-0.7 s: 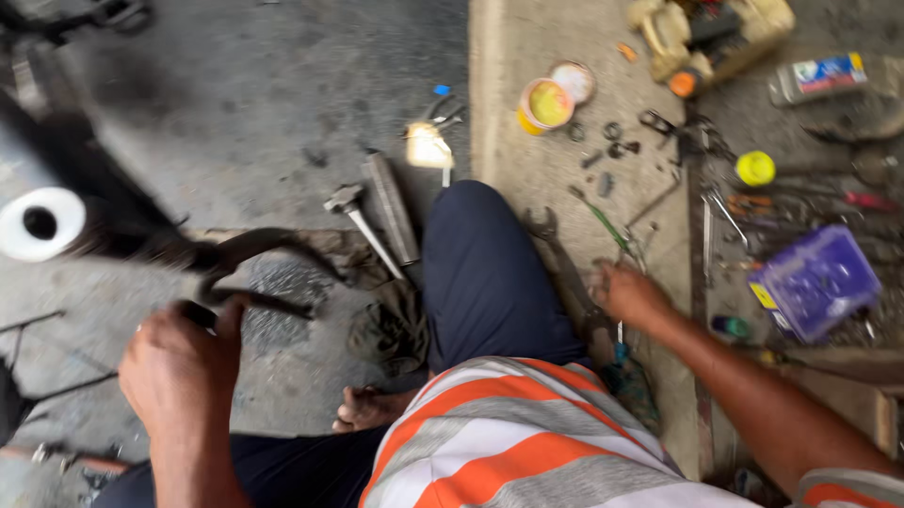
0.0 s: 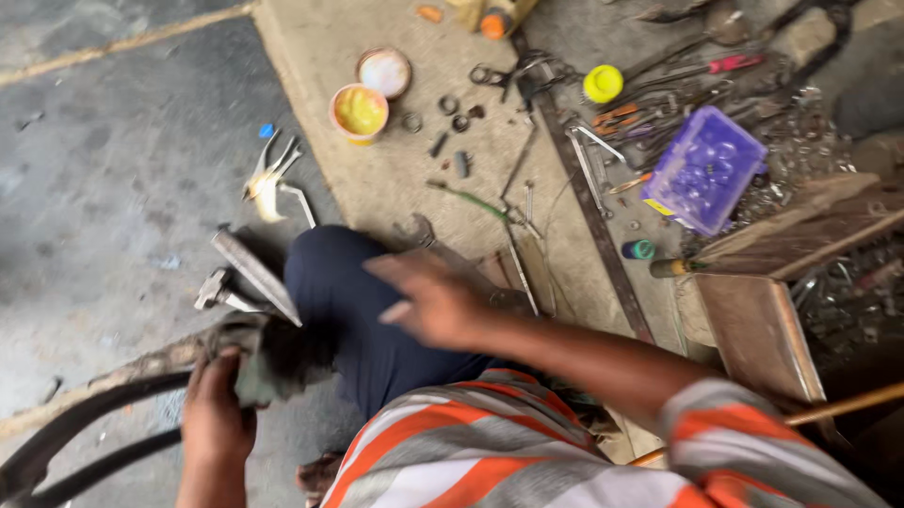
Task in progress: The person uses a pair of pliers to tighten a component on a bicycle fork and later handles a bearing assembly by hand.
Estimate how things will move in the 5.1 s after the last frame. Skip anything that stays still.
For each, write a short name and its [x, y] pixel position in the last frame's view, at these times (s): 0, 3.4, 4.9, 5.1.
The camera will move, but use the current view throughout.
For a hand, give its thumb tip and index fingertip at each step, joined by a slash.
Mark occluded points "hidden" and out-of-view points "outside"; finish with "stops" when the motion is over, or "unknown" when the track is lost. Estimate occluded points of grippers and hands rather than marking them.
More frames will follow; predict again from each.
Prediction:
dark olive rag: [266, 358] hidden [245, 386] [245, 386]
right hand: [391, 317]/[380, 269] [685, 117]/[684, 121] [286, 435]/[273, 414] [272, 426]/[269, 418]

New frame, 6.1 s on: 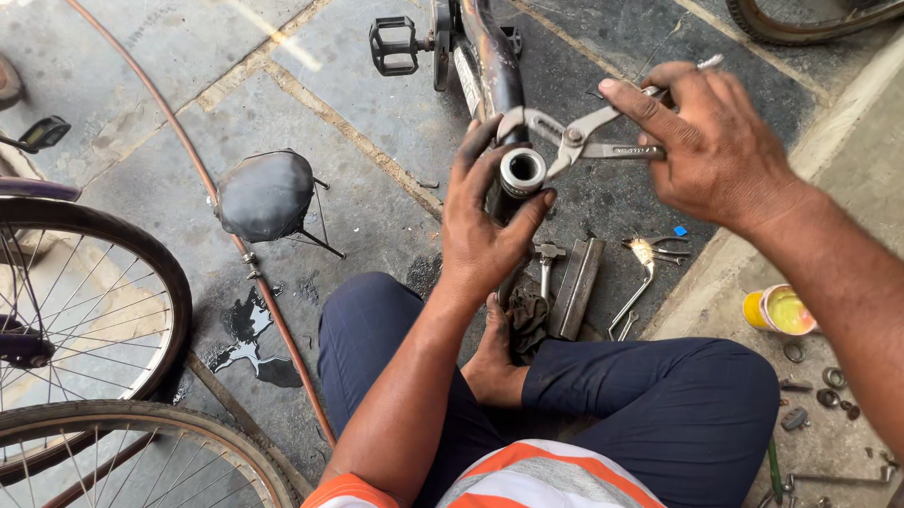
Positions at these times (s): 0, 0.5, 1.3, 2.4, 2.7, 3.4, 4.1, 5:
silver slip-joint pliers: [600, 137] [577, 128] [593, 189] [569, 127] [552, 104] [565, 109] [606, 186] [605, 183]
black bicycle frame with fork: [508, 169] [498, 160] [502, 159] [499, 154] stops
right hand: [655, 133]/[605, 94] [592, 86]/[616, 86] [645, 204]/[665, 197] [592, 103]/[610, 99] [563, 62]/[577, 53] [553, 84]/[588, 63] [658, 196]/[688, 201] [650, 193]/[685, 197]

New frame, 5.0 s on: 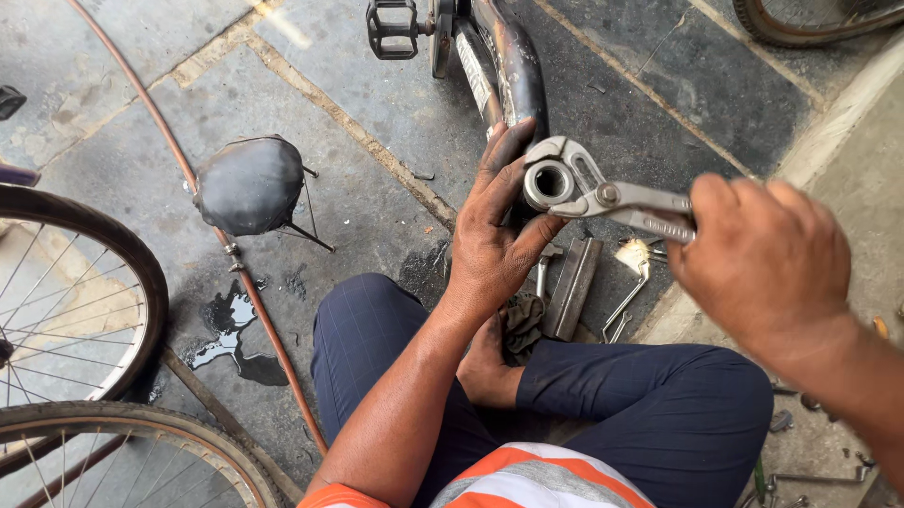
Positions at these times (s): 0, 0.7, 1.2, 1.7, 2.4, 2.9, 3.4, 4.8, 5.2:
silver slip-joint pliers: [629, 202] [598, 125] [621, 171] [606, 138] [593, 122] [634, 201] [590, 124] [626, 203] [597, 128]
right hand: [675, 215]/[712, 223] [580, 110]/[639, 92] [653, 167]/[680, 168] [595, 124]/[657, 114] [571, 113]/[627, 85] [676, 220]/[707, 225] [567, 109]/[622, 90] [675, 226]/[701, 228] [585, 106]/[633, 92]

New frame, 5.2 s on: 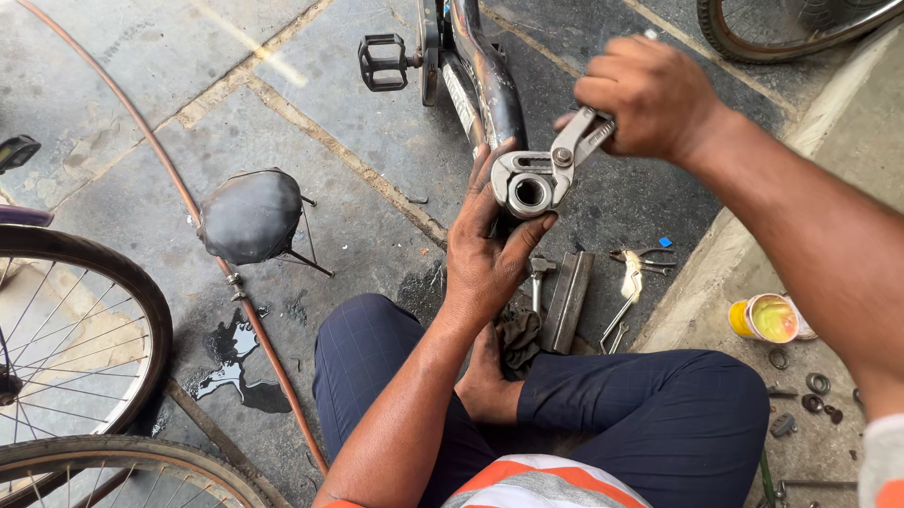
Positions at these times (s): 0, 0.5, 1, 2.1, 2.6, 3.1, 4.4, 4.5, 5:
silver slip-joint pliers: [576, 141] [610, 210] [579, 138] [602, 144] [651, 180] hidden [584, 143] [584, 140] [609, 190]
black bicycle frame with fork: [508, 172] [513, 174] [513, 173] [515, 201] [518, 198] [518, 204] [507, 180] [506, 173] [512, 173]
left hand: [555, 222]/[538, 176] [558, 224]/[537, 167] [560, 223]/[541, 174] [560, 226]/[534, 172] [556, 210]/[520, 168] [559, 216]/[525, 160] [573, 195]/[501, 138] [573, 193]/[501, 137] [578, 224]/[513, 143]
right hand: [564, 121]/[608, 107] [651, 228]/[678, 227] [559, 123]/[604, 106] [580, 124]/[621, 117] [640, 207]/[681, 215] unknown

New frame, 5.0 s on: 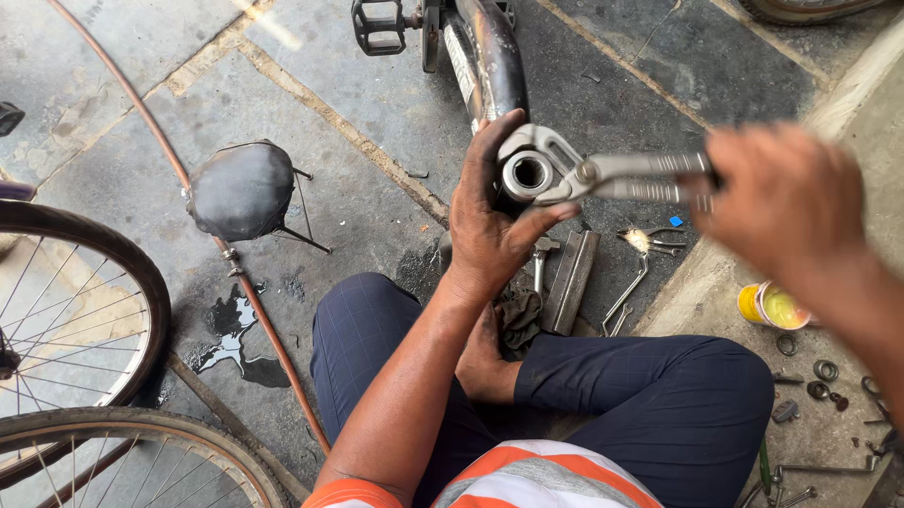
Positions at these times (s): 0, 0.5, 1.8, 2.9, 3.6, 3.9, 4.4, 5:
silver slip-joint pliers: [614, 175] [606, 129] [620, 135] [638, 233] [600, 338] [621, 314] [624, 168] [604, 141]
black bicycle frame with fork: [508, 158] [515, 156] [516, 151] [508, 192] stops
left hand: [578, 215]/[509, 125] [579, 204]/[503, 126] [580, 198]/[507, 119] [629, 307]/[600, 256] [613, 333]/[597, 323] [637, 312]/[608, 264] [611, 174]/[597, 130] [572, 152]/[580, 114]
right hand: [691, 169]/[732, 187] [650, 84]/[678, 93] [661, 114]/[718, 116] [646, 313]/[694, 314] [587, 383]/[588, 373] [620, 337]/[622, 300] [680, 157]/[666, 126] [659, 116]/[675, 78]

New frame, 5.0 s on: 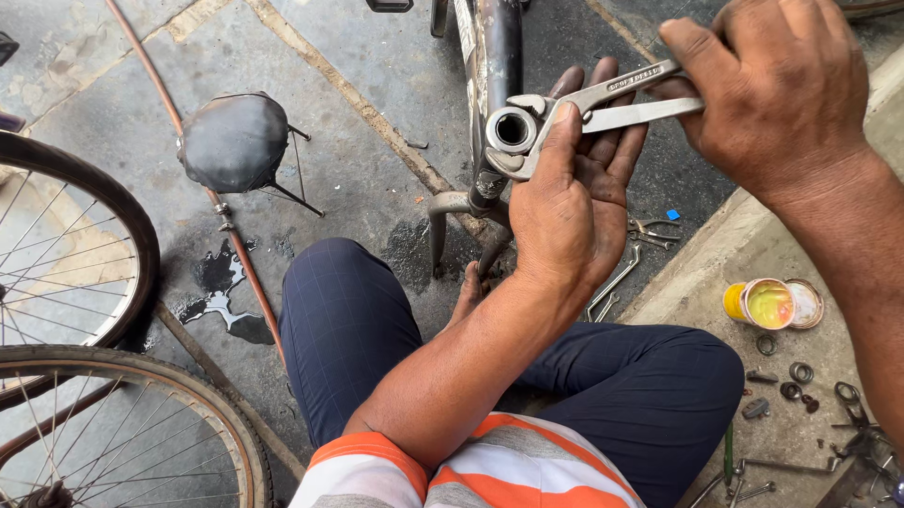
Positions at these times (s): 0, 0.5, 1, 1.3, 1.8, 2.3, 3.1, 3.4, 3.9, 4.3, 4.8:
silver slip-joint pliers: [600, 106] [588, 98] [599, 101] [601, 107] [623, 178] [601, 268] [581, 271] [554, 283] [532, 296] [531, 296] [545, 290]
silver headset lock nut: [510, 130] [510, 130] [514, 132] [517, 138] [522, 172] stops
black bicycle frame with fork: [492, 158] [492, 158] [492, 158] [500, 157] [504, 156] [512, 163] [503, 211] stops
left hand: [560, 114]/[576, 74] [554, 110]/[567, 73] [544, 214]/[533, 202] [517, 222]/[494, 188] [517, 218]/[497, 182] [518, 234]/[501, 193] [493, 235]/[461, 159] [451, 227]/[409, 163] [470, 214]/[439, 158] [500, 210]/[470, 126] [414, 241]/[393, 210]
right hand: [665, 81]/[687, 37] [626, 56]/[694, 44] [618, 80]/[695, 49] [627, 85]/[709, 76] [638, 241]/[661, 247] [593, 304]/[599, 324] [576, 303]/[568, 300] [549, 307]/[545, 309] [531, 319]/[537, 326] [531, 321]/[539, 325] [543, 314]/[541, 314]

